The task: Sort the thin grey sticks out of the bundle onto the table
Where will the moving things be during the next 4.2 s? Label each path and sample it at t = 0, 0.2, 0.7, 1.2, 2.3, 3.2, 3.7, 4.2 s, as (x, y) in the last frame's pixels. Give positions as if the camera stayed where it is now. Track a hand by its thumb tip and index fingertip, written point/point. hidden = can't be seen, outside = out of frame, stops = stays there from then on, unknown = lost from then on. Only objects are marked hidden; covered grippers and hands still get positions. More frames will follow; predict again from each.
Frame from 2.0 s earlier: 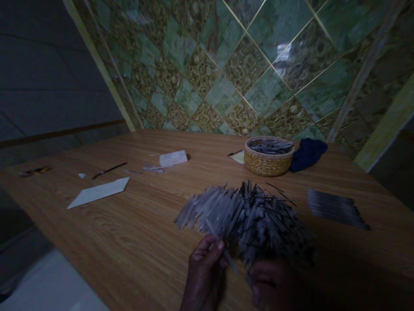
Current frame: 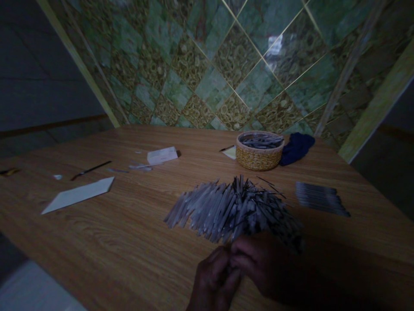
small bunch of thin grey sticks: (230, 257) (239, 255) (226, 257) (231, 247) (239, 251) (246, 254) (236, 248) (238, 250)
left hand: (240, 270)/(239, 278) (241, 268)/(242, 271) (226, 246)/(224, 243) (233, 255)/(235, 253) (238, 262)/(244, 258) (245, 270)/(242, 283) (239, 260)/(241, 257) (238, 259)/(239, 264)
right hand: (235, 257)/(235, 268) (244, 252)/(239, 253) (252, 251)/(258, 249) (260, 240)/(260, 241) (278, 224)/(269, 220) (267, 233)/(259, 235) (279, 243)/(282, 256) unknown

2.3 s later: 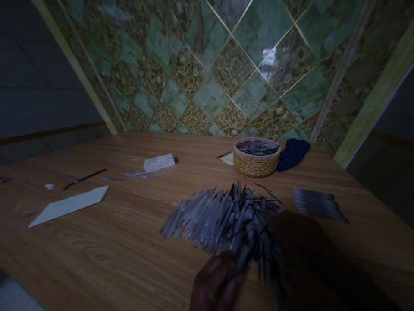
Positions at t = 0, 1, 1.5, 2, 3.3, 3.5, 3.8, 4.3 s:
left hand: (237, 277)/(243, 272) (244, 286)/(241, 300) (237, 275)/(239, 271) (237, 274)/(238, 279) (242, 281)/(247, 283) (242, 282)/(249, 282) (241, 281)/(247, 284) (241, 282)/(248, 286)
right hand: (277, 234)/(268, 229) (266, 245)/(258, 246) (279, 254)/(283, 269) unknown

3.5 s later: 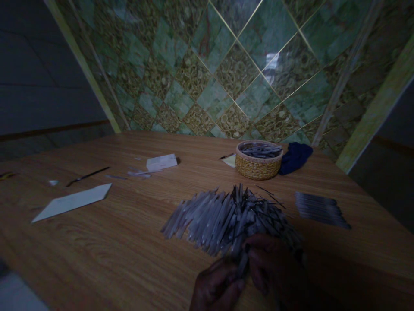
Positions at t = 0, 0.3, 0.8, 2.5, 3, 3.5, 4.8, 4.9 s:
small bunch of thin grey sticks: (242, 263) (242, 264) (244, 266) hidden (242, 261) (246, 262) (250, 271) (250, 272)
right hand: (248, 251)/(243, 254) (248, 253)/(244, 258) (249, 263)/(246, 258) (263, 279)/(258, 276) (260, 255)/(257, 248) (260, 254)/(254, 251) (265, 261)/(259, 263) (265, 261)/(259, 264)

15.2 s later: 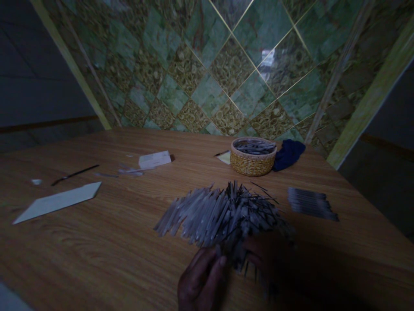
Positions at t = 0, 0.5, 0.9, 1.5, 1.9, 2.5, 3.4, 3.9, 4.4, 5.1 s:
small bunch of thin grey sticks: (221, 257) (217, 255) (215, 264) (214, 270) (216, 270) (216, 270) (207, 261) (215, 265) (237, 271) (244, 264)
left hand: (223, 258)/(226, 259) (221, 257)/(219, 250) (211, 249)/(208, 244) (211, 248)/(196, 233) (212, 250)/(201, 236) (210, 249)/(200, 236) (194, 244)/(180, 234) (204, 256)/(193, 244) (232, 279)/(239, 261) (242, 283)/(251, 261)

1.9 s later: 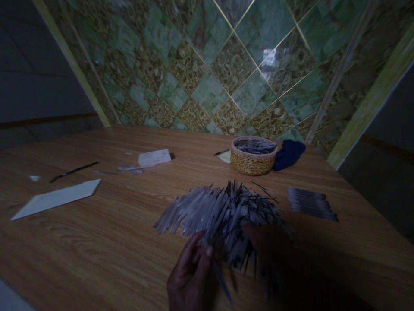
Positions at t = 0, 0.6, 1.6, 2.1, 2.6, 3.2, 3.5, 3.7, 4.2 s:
small bunch of thin grey sticks: (216, 268) (216, 268) (207, 259) (215, 263) (237, 270) (244, 263) (248, 260) (243, 255) (243, 255)
left hand: (212, 248)/(201, 234) (210, 247)/(200, 234) (194, 242)/(180, 232) (204, 255)/(193, 243) (231, 277)/(239, 260) (242, 281)/(252, 260) (241, 270)/(249, 250) (240, 262)/(246, 242) (238, 251)/(247, 228)
right hand: (246, 238)/(243, 226) (249, 238)/(247, 227) (240, 291)/(238, 285) (236, 288)/(236, 288) (235, 288)/(229, 292) (244, 291)/(237, 295) (240, 286)/(236, 294) (239, 281)/(239, 289) (240, 275)/(242, 280)

